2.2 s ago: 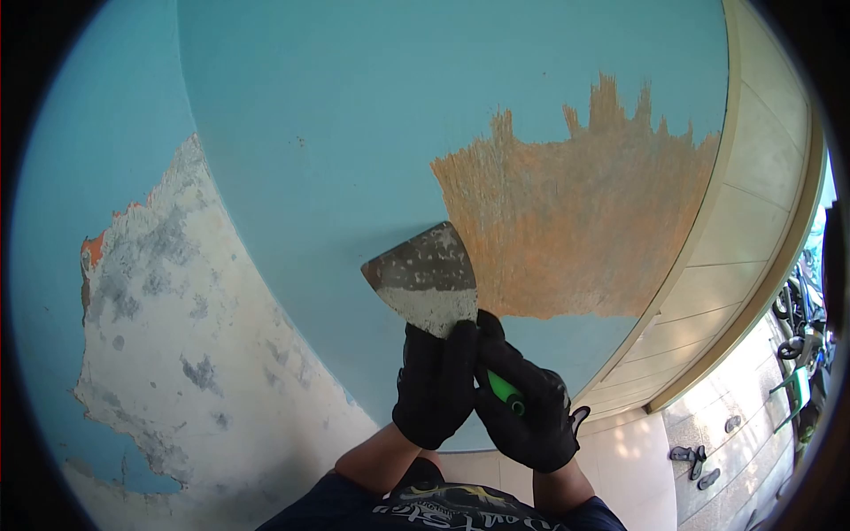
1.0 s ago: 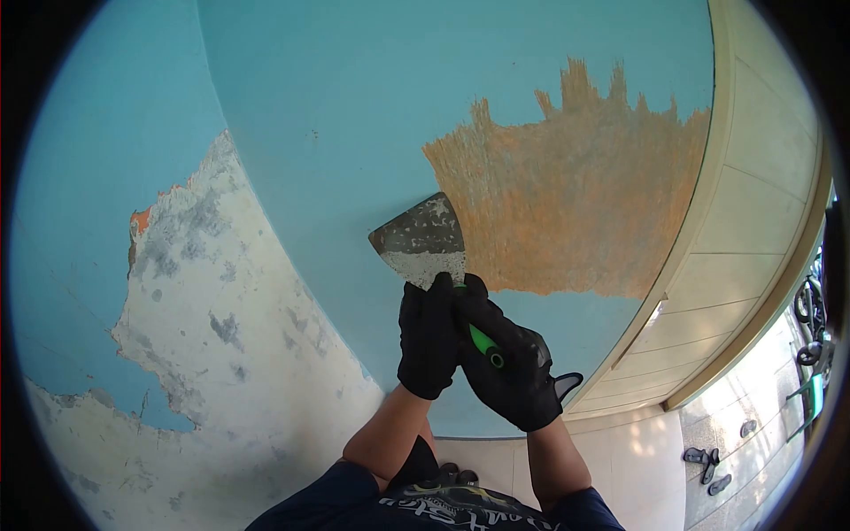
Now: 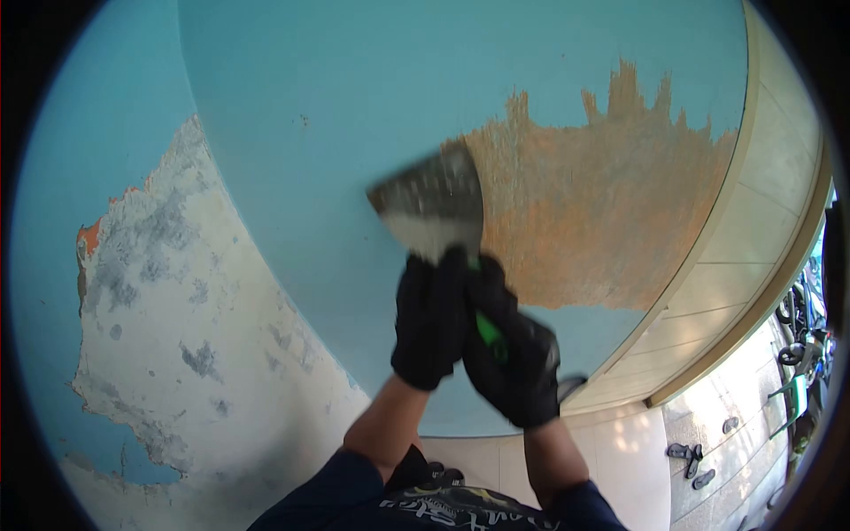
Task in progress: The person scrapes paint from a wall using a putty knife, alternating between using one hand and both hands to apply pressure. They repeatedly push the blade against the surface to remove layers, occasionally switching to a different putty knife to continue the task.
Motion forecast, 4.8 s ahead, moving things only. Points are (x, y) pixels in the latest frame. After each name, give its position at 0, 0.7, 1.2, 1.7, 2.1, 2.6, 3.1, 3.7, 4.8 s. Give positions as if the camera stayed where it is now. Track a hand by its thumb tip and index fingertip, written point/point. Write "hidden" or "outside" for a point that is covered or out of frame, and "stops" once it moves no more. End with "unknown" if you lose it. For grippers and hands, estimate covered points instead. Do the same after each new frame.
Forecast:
putty knife with green and black handle: (442, 236) (453, 288) (429, 223) (449, 287) (449, 289) (445, 284) (444, 289) (431, 227) (445, 196)
left hand: (462, 272)/(467, 261) (466, 308)/(481, 306) (455, 277)/(469, 269) (472, 311)/(476, 302) (464, 309)/(479, 304) (463, 302)/(487, 297) (457, 306)/(473, 298) (444, 261)/(461, 256) (460, 245)/(460, 224)
right hand: (470, 340)/(477, 292) (486, 380)/(487, 337) (476, 346)/(475, 296) (480, 382)/(482, 336) (479, 384)/(482, 334) (482, 383)/(482, 337) (476, 378)/(478, 335) (466, 336)/(471, 289) (466, 312)/(472, 265)

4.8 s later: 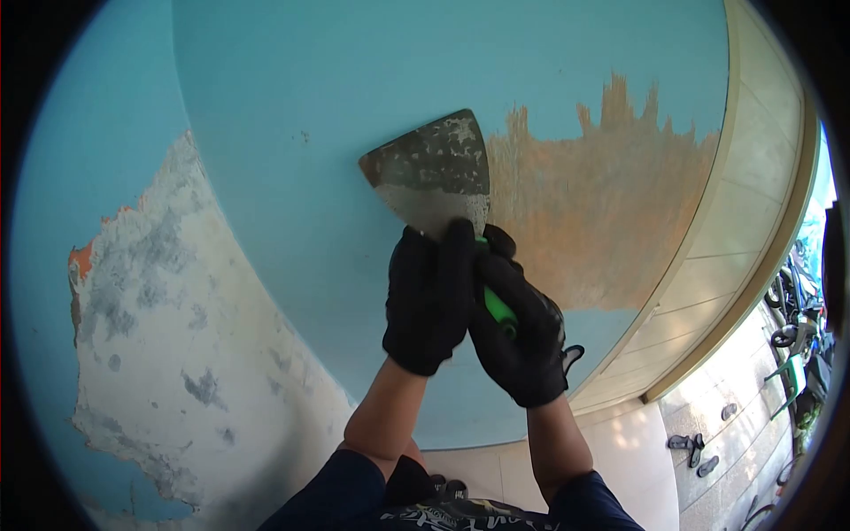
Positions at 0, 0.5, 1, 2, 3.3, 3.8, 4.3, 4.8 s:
putty knife with green and black handle: (449, 211) (451, 303) (432, 236) (454, 290) (461, 287) (458, 291) (454, 287) (467, 295)
left hand: (466, 259)/(464, 238) (465, 316)/(489, 321) (440, 260)/(459, 253) (430, 279)/(427, 257) (437, 271)/(428, 252) (430, 275)/(436, 266) (421, 260)/(423, 249) (452, 289)/(445, 269)
right hand: (475, 324)/(479, 277) (485, 390)/(484, 348) (473, 336)/(471, 287) (495, 384)/(500, 330) (499, 367)/(506, 312) (499, 375)/(504, 319) (492, 362)/(501, 309) (501, 379)/(509, 324)

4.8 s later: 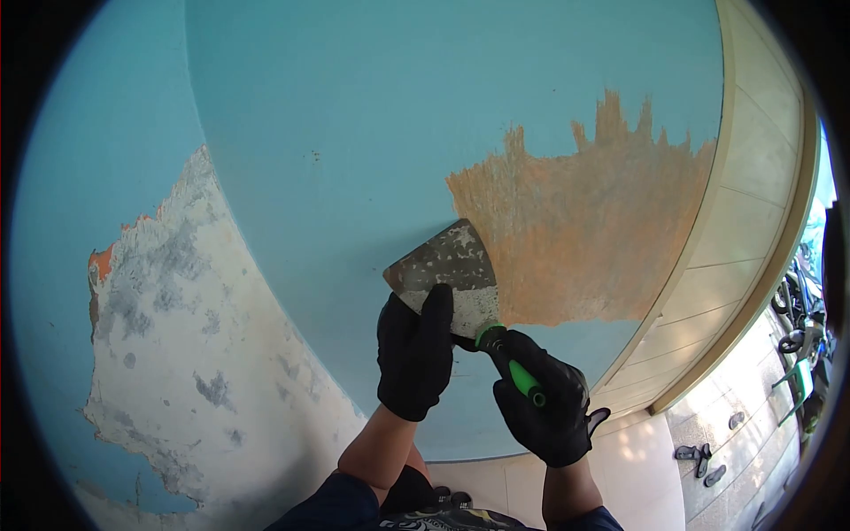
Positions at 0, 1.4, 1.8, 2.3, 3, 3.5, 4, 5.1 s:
putty knife with green and black handle: (467, 305) (464, 300) (460, 242) (463, 298) (467, 305) (464, 282) (467, 306) (472, 287)
left hand: (454, 299)/(447, 281) (438, 289)/(440, 276) (431, 239)/(438, 232) (432, 284)/(445, 276) (444, 296)/(448, 284) (431, 265)/(439, 256) (440, 296)/(442, 281) (448, 272)/(450, 261)
right hand: (501, 386)/(507, 333) (505, 379)/(512, 327) (499, 336)/(508, 283) (501, 376)/(507, 325) (508, 382)/(511, 332) (511, 363)/(514, 308) (508, 386)/(514, 333) (523, 364)/(528, 308)

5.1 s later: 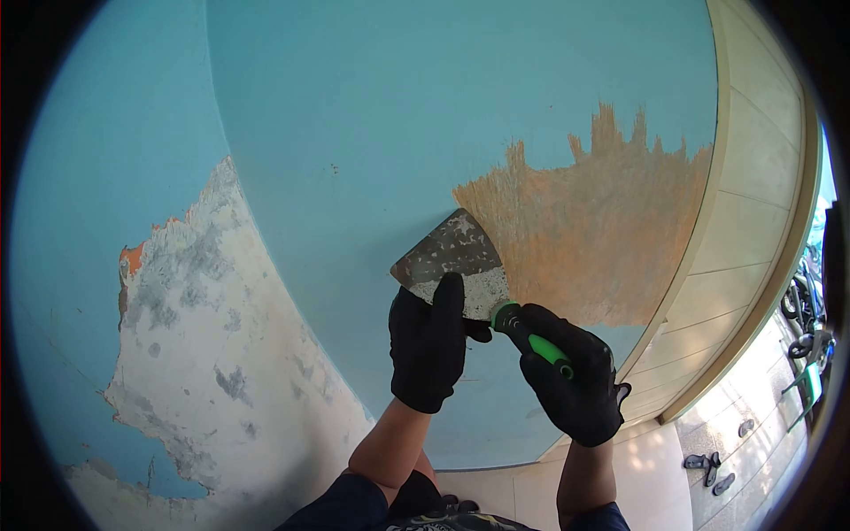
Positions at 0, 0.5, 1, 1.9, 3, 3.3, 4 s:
putty knife with green and black handle: (477, 289) (469, 264) (482, 287) (482, 286) (476, 277) (488, 291) (473, 271)
left hand: (455, 275)/(457, 266) (446, 260)/(449, 250) (459, 274)/(459, 264) (457, 274)/(461, 264) (447, 266)/(459, 260) (460, 278)/(473, 273) (455, 264)/(456, 258)
right hand: (524, 361)/(528, 308) (523, 340)/(522, 290) (534, 350)/(532, 303) (537, 351)/(535, 302) (531, 343)/(528, 298) (540, 352)/(538, 307) (521, 343)/(521, 298)

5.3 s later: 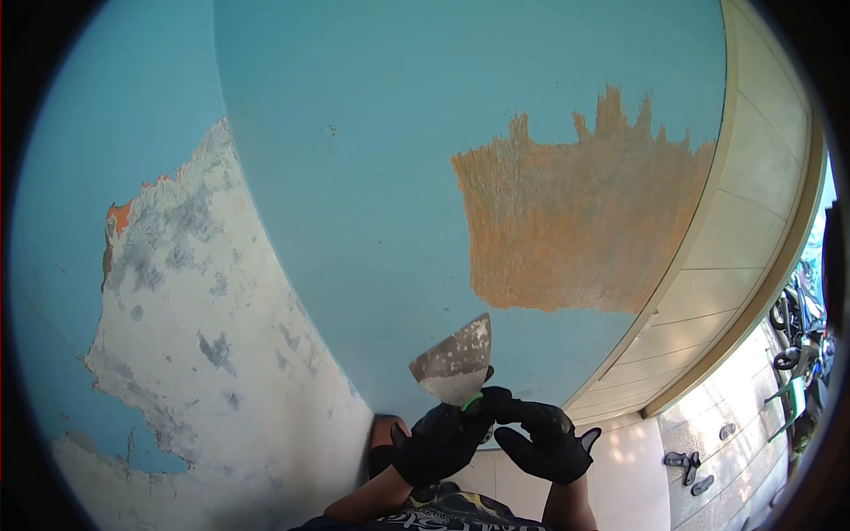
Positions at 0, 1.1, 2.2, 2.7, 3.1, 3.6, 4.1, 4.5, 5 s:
putty knife with green and black handle: (460, 385) (580, 460) (461, 357) (480, 282) (482, 279) (478, 278) (483, 276) (484, 275) (477, 248)
left hand: (485, 423)/(490, 398) (512, 453)/(516, 441) (443, 353)/(442, 331) (489, 310)/(475, 246) (480, 281)/(483, 247) (476, 282)/(475, 250) (459, 257)/(485, 249) (476, 278)/(474, 241) (477, 250)/(475, 218)
right hand: (498, 436)/(492, 405) (568, 460)/(569, 436) (521, 418)/(527, 369) (529, 352)/(541, 312) (533, 352)/(542, 312) (528, 350)/(537, 311) (533, 351)/(542, 308) (533, 346)/(543, 304) (522, 328)/(538, 287)

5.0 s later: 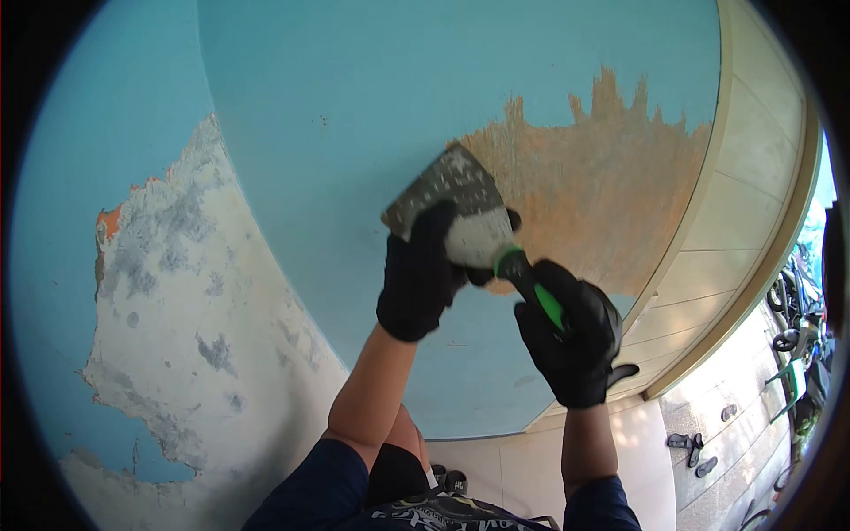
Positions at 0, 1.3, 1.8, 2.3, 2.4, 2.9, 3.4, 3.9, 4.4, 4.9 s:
putty knife with green and black handle: (477, 234) (470, 239) (484, 262) (477, 267) (480, 265) (482, 262) (482, 269) (484, 261) stops
left hand: (478, 236)/(473, 204) (454, 225)/(470, 210) (457, 238)/(479, 227) (469, 258)/(477, 234) (456, 242)/(481, 235) (459, 240)/(482, 232) (454, 240)/(479, 232) stops
right hand: (525, 313)/(541, 272) (521, 313)/(535, 272) (528, 326)/(543, 287) (521, 330)/(537, 291) (523, 331)/(539, 291) stops

